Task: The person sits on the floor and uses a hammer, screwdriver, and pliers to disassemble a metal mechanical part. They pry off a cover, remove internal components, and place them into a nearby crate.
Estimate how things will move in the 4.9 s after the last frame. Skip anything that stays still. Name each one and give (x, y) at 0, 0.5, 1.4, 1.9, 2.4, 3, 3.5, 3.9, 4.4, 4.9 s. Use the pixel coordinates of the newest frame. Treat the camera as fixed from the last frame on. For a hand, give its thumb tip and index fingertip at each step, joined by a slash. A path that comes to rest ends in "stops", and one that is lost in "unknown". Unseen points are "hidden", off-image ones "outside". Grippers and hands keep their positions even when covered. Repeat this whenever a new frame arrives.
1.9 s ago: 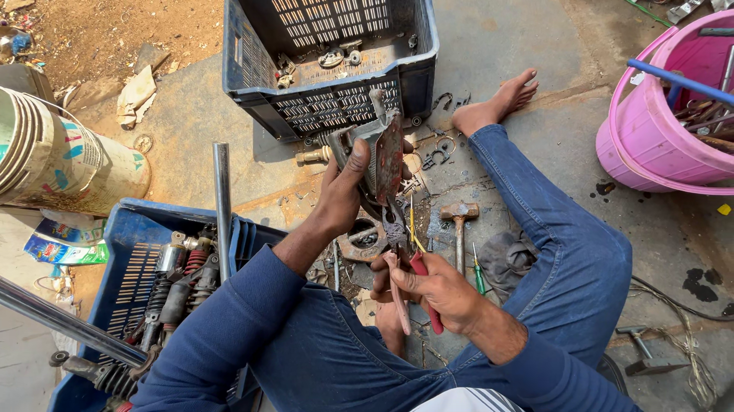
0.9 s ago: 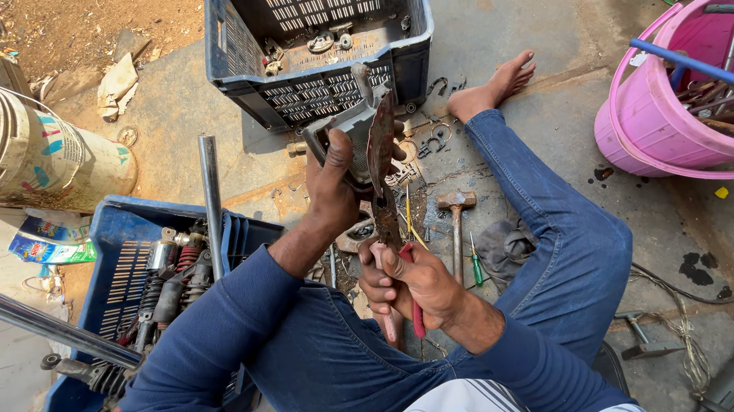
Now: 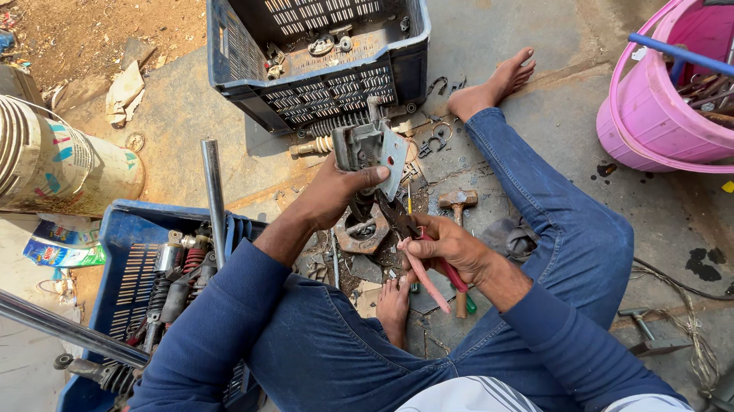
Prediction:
gray cast metal iron soleplate: (361, 154) (364, 153) (359, 145) (356, 147) (366, 160) (372, 173) (370, 163) (370, 158) (369, 158) (376, 163)
rusty sheet metal cover plate: (392, 160) (389, 149) (372, 139) (368, 142) (387, 149) (395, 162) (401, 147) (397, 145) (391, 141) (394, 152)
pliers with red and pink handles: (413, 243) (408, 233) (411, 203) (404, 201) (419, 214) (429, 238) (428, 216) (428, 206) (427, 201) (422, 206)
left hand: (387, 173)/(386, 158) (393, 165)/(388, 146) (391, 153)/(366, 130) (389, 154)/(348, 120) (391, 181)/(382, 150) (382, 192)/(399, 158) (389, 188)/(396, 171) (396, 190)/(398, 179) (404, 181)/(404, 167) (399, 197)/(398, 176)
right hand: (414, 245)/(400, 237) (401, 257)/(414, 217) (402, 234)/(421, 186) (395, 224)/(411, 184) (409, 248)/(412, 239) (424, 289)/(425, 272) (415, 258)/(415, 245) (428, 239)/(423, 205) (437, 226)/(442, 177) (425, 241)/(424, 215)

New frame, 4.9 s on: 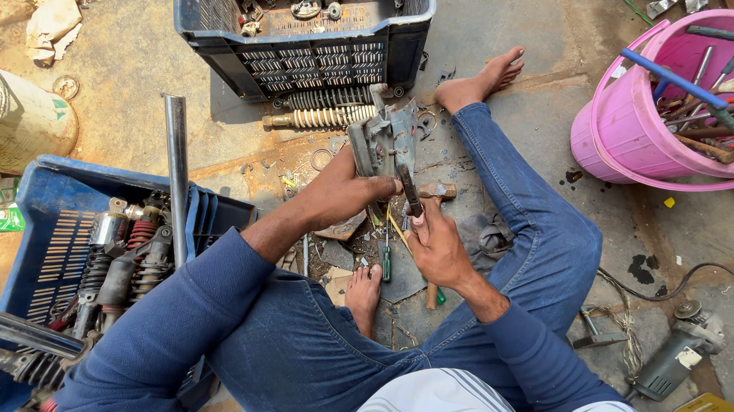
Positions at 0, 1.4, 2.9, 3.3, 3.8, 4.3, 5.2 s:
gray cast metal iron soleplate: (374, 147) (334, 172) (406, 158) (410, 156) (415, 163) stops
rusty sheet metal cover plate: (405, 137) (388, 209) stops
pliers with red and pink handles: (412, 197) (437, 243) (461, 254) stops
left hand: (396, 186)/(394, 164) (341, 196)/(345, 180) (399, 175)/(401, 139) (399, 193)/(402, 144) (395, 204)/(403, 134) (399, 197)/(409, 139) (394, 195)/(404, 141)
right hand: (410, 233)/(412, 207) (448, 262)/(448, 243) (429, 185)/(430, 166) (424, 189)/(433, 168) stops

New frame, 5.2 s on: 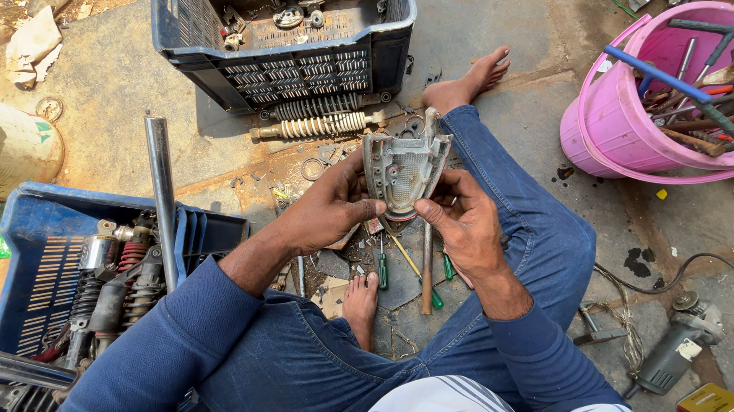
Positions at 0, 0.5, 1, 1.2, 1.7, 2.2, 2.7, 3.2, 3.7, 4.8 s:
gray cast metal iron soleplate: (405, 174) (402, 177) (402, 182) (403, 189) (403, 195) (406, 176) (403, 169) (392, 183) (338, 220) (315, 238)
left hand: (385, 207)/(394, 152) (383, 208)/(392, 159) (387, 203)/(386, 169) (389, 210)/(382, 169) (388, 220)/(384, 187) (375, 204)/(394, 182) (383, 202)/(380, 198) (363, 196)/(372, 168) (318, 229)/(318, 222) (316, 255)/(307, 253)
right hand: (418, 205)/(425, 179) (417, 206)/(427, 179) (426, 201)/(433, 170) (438, 177)/(442, 156) (432, 183)/(439, 174) (431, 202)/(452, 186) (436, 204)/(468, 168) (426, 191)/(422, 180) (365, 209)/(362, 209) (386, 241)/(390, 237)

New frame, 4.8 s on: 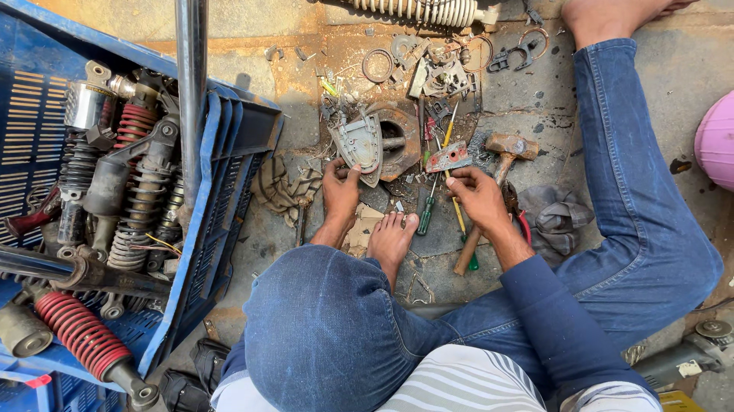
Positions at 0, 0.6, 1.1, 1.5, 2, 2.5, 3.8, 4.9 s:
rusty steel chisel: (302, 223) (302, 223) (302, 223) (302, 223) (302, 223) (302, 223) (302, 223) (276, 264)
left hand: (358, 168)/(346, 161) (313, 201)/(309, 189) (355, 151)/(340, 144) (345, 158)/(336, 150) (345, 160)/(338, 157) (344, 163)/(336, 155) (327, 208)/(323, 200) (308, 243)/(293, 232)
right hand: (449, 181)/(452, 175) (470, 179)/(480, 170) (449, 198)/(460, 187) (444, 199)/(455, 188) (446, 199)/(457, 187) (431, 199)/(437, 177) (382, 206)/(371, 160) (380, 204)/(371, 153)

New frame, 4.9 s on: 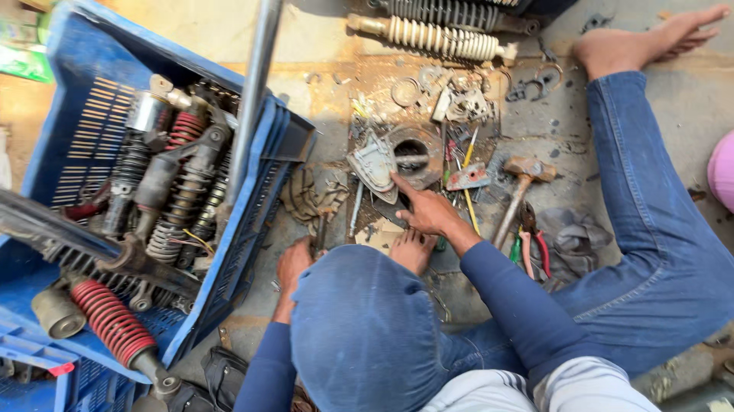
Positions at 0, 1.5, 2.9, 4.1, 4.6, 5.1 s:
gray cast metal iron soleplate: (375, 165) (383, 167) (383, 170) (387, 178) stops
rusty steel chisel: (320, 235) (361, 156) (356, 164) (368, 173) (366, 169) (376, 160)
rusty club hammer: (525, 181) (525, 181) (525, 181) (529, 181) (505, 167) (433, 201)
left hand: (327, 252)/(313, 241) (375, 161)/(362, 154) (367, 169)/(354, 165) (377, 173)/(371, 163) (380, 167)/(377, 157) (386, 165)/(383, 144)
right hand: (399, 217)/(393, 169) (401, 221)/(394, 174) (403, 221)/(393, 174) (493, 227)/(511, 223) (482, 223)/(492, 218) (474, 250)/(478, 199)

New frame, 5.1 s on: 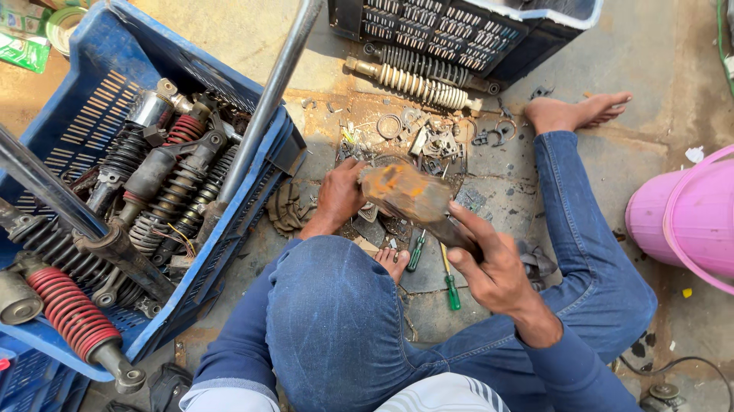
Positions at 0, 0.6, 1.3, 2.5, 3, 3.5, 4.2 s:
rusty steel chisel: (365, 176) (375, 167) (373, 165) (359, 186) (373, 167) (379, 169) hidden
rusty club hammer: (419, 204) (429, 168) (504, 160) (417, 200) (425, 183) (401, 158) (402, 166)
left hand: (370, 186)/(369, 166) (365, 177)/(374, 157) (368, 174)/(372, 156) (360, 189)/(368, 176) (371, 177)/(374, 163) (371, 175)/(379, 163) (372, 170)/(381, 157)
right hand: (448, 252)/(454, 208) (471, 227)/(461, 190) (524, 231)/(502, 237) (440, 245)/(440, 261) (453, 234)/(451, 248) (451, 202)/(460, 204) (441, 210)/(454, 218)

